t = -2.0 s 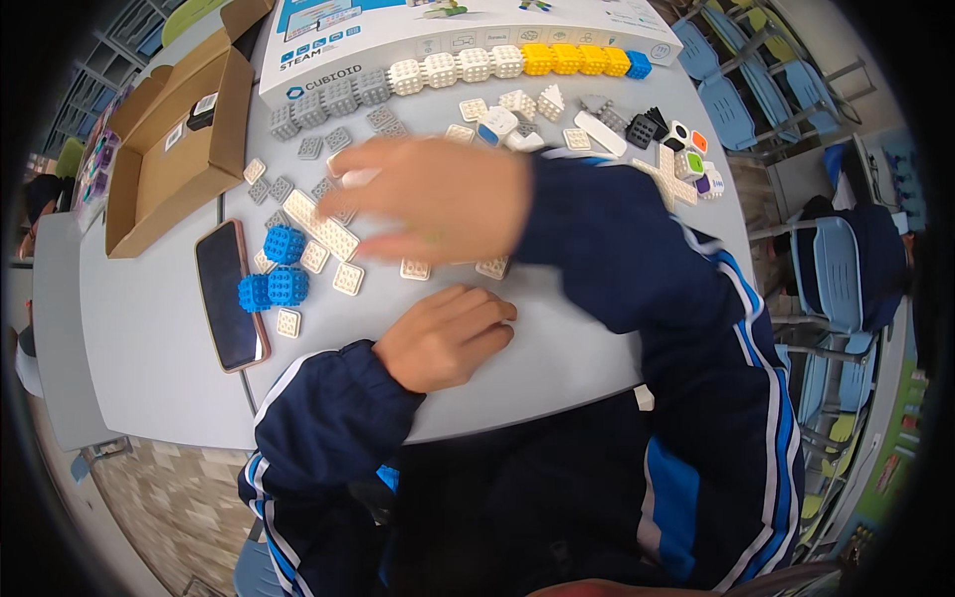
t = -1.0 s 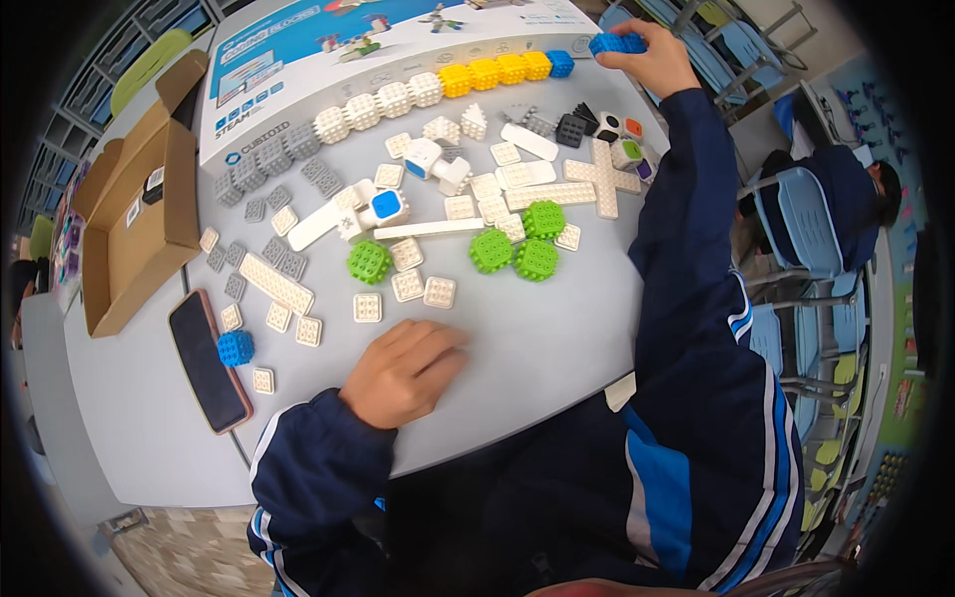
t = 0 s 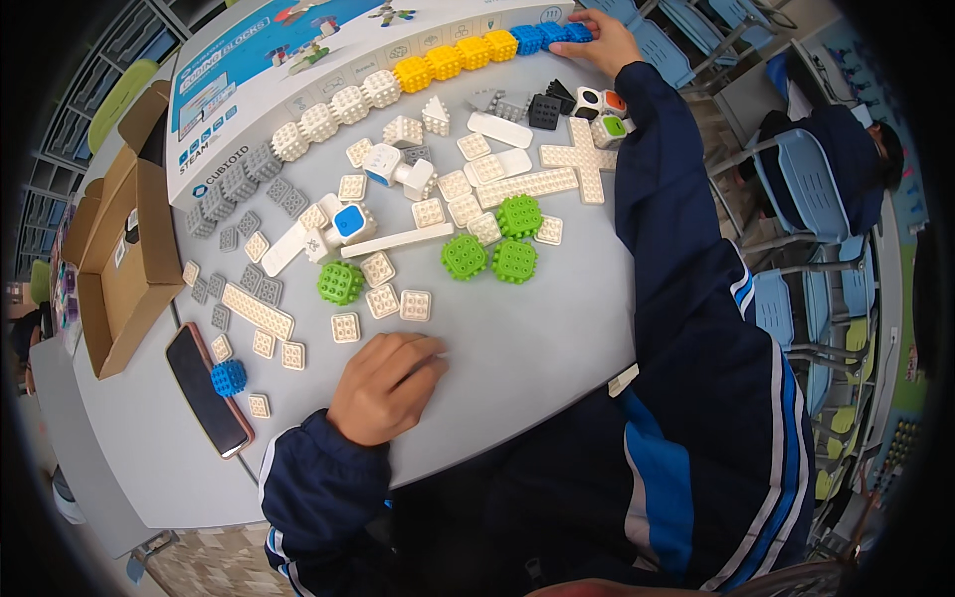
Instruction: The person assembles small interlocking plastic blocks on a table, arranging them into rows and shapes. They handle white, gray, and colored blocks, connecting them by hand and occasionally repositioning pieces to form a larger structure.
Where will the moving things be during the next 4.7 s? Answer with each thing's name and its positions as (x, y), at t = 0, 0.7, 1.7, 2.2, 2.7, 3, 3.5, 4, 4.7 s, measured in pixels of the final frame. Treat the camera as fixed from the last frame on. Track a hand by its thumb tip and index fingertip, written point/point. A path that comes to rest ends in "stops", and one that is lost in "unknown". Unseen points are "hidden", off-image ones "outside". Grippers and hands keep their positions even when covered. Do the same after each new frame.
blue studded cube: (228, 378) (228, 378) (219, 381) (402, 155) (506, 69) (514, 72) (513, 72) (515, 72) (519, 85)
green studded cube: (464, 255) (464, 255) (462, 268) (502, 150) (547, 63) (537, 63) stops
green studded cube: (515, 261) (515, 261) (500, 258) (557, 163) (579, 61) (569, 63) (574, 64) (575, 65) (583, 66)
right hand: (551, 49)/(568, 18) (557, 46)/(566, 11) (491, 305)/(450, 284) (519, 181)/(490, 147) (560, 75)/(553, 42) (545, 81)/(547, 47) (546, 80)/(553, 59) (546, 80)/(554, 64) (553, 81)/(559, 69)

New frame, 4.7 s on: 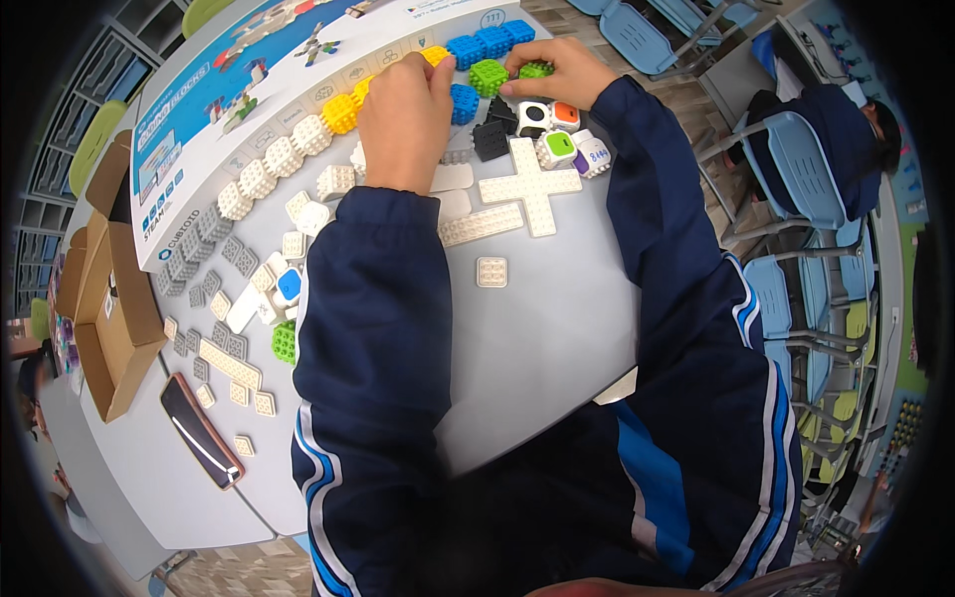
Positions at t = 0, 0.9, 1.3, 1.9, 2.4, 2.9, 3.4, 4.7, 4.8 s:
blue studded cube: (463, 103) (452, 85) stops
green studded cube: (536, 70) (538, 68) (538, 67) (534, 66) (528, 65) (520, 67) (512, 62) stops
left hand: (454, 68)/(428, 79) (467, 93)/(424, 94) stops
right hand: (502, 92)/(511, 75) (511, 82)/(511, 63) (511, 82)/(504, 61) (503, 78)/(497, 57) (506, 95)/(507, 49) (530, 81)/(525, 50) (519, 76)/(518, 43) (529, 58)/(532, 19) (533, 54)/(536, 17)

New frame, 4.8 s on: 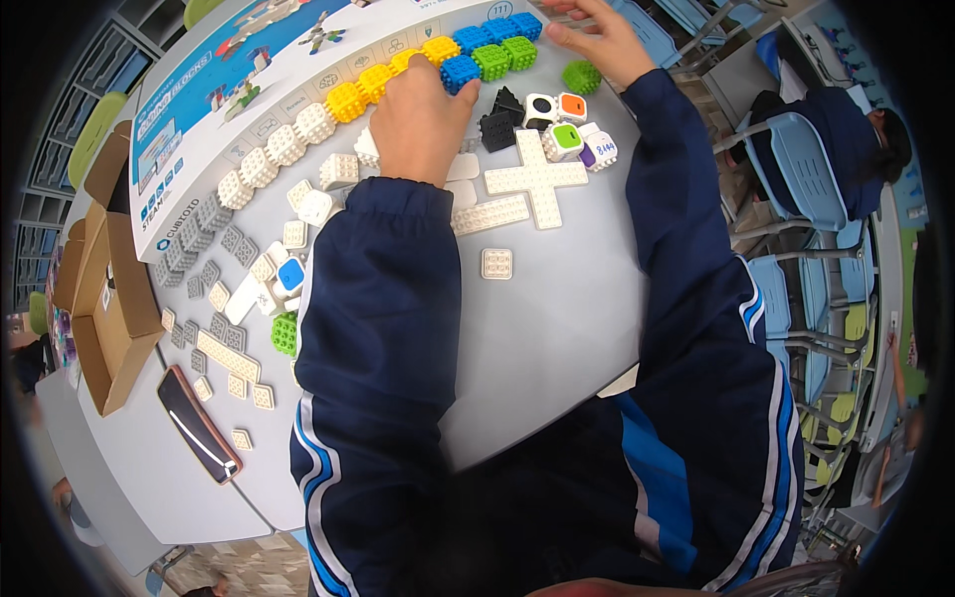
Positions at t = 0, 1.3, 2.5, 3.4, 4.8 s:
green studded cube: (580, 76) (544, 41) stops
green studded cube: (285, 333) (285, 333) (292, 331) (430, 82) (426, 83)
left hand: (473, 87)/(433, 86) (469, 83)/(429, 79) (389, 428)/(395, 426) (411, 419)/(417, 410) (227, 326)/(184, 302)
right hand: (540, 42)/(544, 6) (547, 52)/(543, 18) (327, 319)/(290, 321) (448, 89)/(431, 61) (377, 140)/(350, 125)

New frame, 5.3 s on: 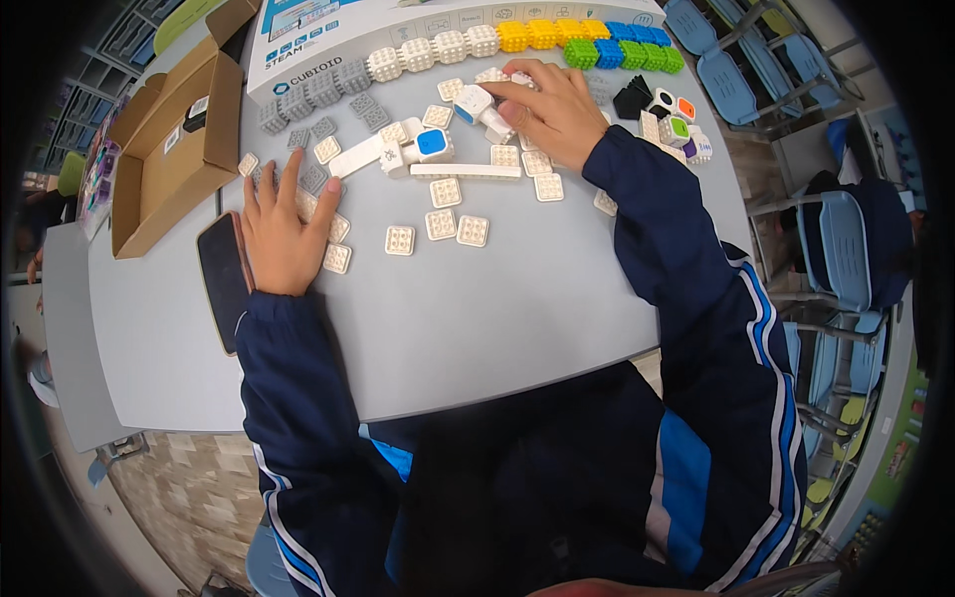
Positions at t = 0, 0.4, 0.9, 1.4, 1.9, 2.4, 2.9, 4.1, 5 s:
cluster of white cubes with colored faces: (679, 124) (679, 124) (679, 124) (679, 124) (668, 112) (636, 117) (628, 129) (666, 97) (667, 94)
black wedge block: (639, 91) (639, 91) (639, 91) (639, 91) (639, 91) (606, 104) (585, 116) stops
black wedge block: (627, 104) (627, 104) (627, 104) (627, 104) (627, 104) (602, 129) (586, 146) stops
white cross-shaped plate: (657, 139) (657, 139) (657, 139) (657, 139) (657, 139) (632, 168) (613, 184) stops
white motor cube with blue face and blade: (431, 143) (431, 143) (426, 145) (431, 166) stops
white motor cube with attached block: (482, 110) (483, 136) (487, 161) (492, 167) (486, 157) stops
long narrow white strip: (466, 170) (462, 186) (452, 197) (451, 209) stops
long white studded plate: (321, 216) (339, 237) (371, 272) stops
long white studded plate: (584, 172) (576, 177) (567, 184) (562, 187) (578, 175) (572, 198) (580, 240) stops
left hand: (336, 189)/(297, 156) (362, 211)/(334, 175) (362, 174)/(345, 138) (338, 181)/(374, 138) (255, 178)/(248, 155) (271, 187)/(275, 166) (284, 193)/(283, 170) (284, 196)/(284, 177) (285, 194)/(287, 177)
right hand: (501, 111)/(486, 88) (498, 140)/(484, 115) (466, 120)/(456, 96) (504, 143)/(487, 124) (684, 68)/(649, 66) (609, 115)/(600, 89) (623, 161)/(614, 105) (645, 105)/(655, 78) (647, 97)/(653, 76)

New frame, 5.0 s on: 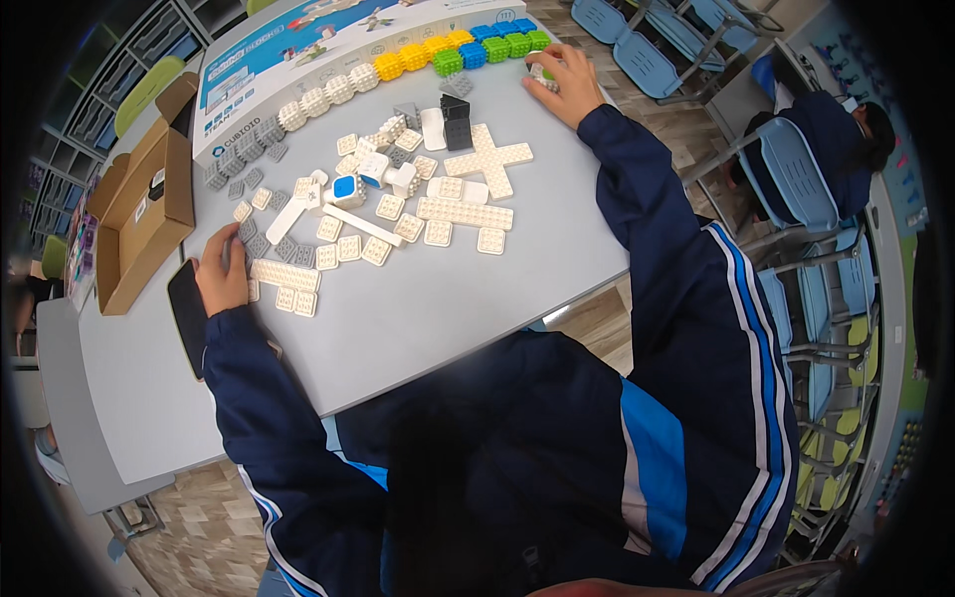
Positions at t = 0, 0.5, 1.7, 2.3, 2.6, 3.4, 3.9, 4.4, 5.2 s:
gray wedge block: (457, 85) (457, 85) (493, 90) (484, 78) (479, 89) (484, 88) (493, 91) (494, 79) (515, 65)
gray wedge block: (407, 113) (407, 113) (407, 115) (456, 76) (454, 85) (458, 92) (459, 99) (470, 88) (491, 74)
left hand: (234, 241)/(234, 227) (235, 242)/(234, 225) (412, 122)/(403, 107) (460, 88)/(445, 68) (457, 95)/(453, 75) (467, 101)/(439, 89) (442, 94)/(430, 84) (466, 95)/(450, 87) (481, 81)/(468, 71)
right hand: (528, 82)/(528, 62) (530, 75)/(527, 52) (487, 104)/(477, 89) (499, 96)/(480, 73) (500, 98)/(481, 82) (476, 102)/(474, 86) (495, 102)/(484, 87) (491, 113)/(480, 101) (496, 107)/(494, 89)

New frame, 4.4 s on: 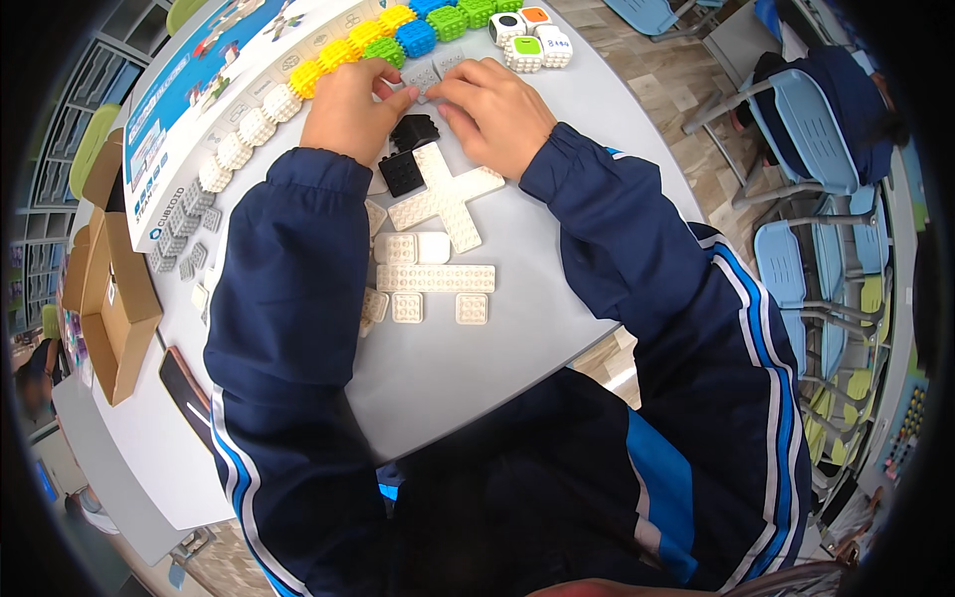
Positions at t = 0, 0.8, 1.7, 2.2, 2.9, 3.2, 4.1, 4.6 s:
gray wedge block: (448, 67) (473, 41) stops
gray wedge block: (419, 81) (445, 54) stops
black wedge block: (413, 131) (413, 131) (422, 113) (431, 98) (416, 88) (415, 77) stops
black wedge block: (401, 173) hidden (391, 151) (391, 122) (392, 110) (390, 94) stops
left hand: (414, 92)/(394, 83) (433, 66)/(414, 54) (390, 154)/(384, 126) (393, 123)/(381, 100) (397, 109)/(381, 92) (390, 93)/(373, 75) (216, 249)/(217, 228) (183, 320)/(173, 299)
right hand: (451, 111)/(434, 97) (457, 100)/(452, 76) (429, 125)/(419, 99) (446, 92)/(455, 86) (433, 118)/(442, 105) (433, 114)/(433, 90) (400, 205)/(382, 178) (346, 176)/(307, 158)

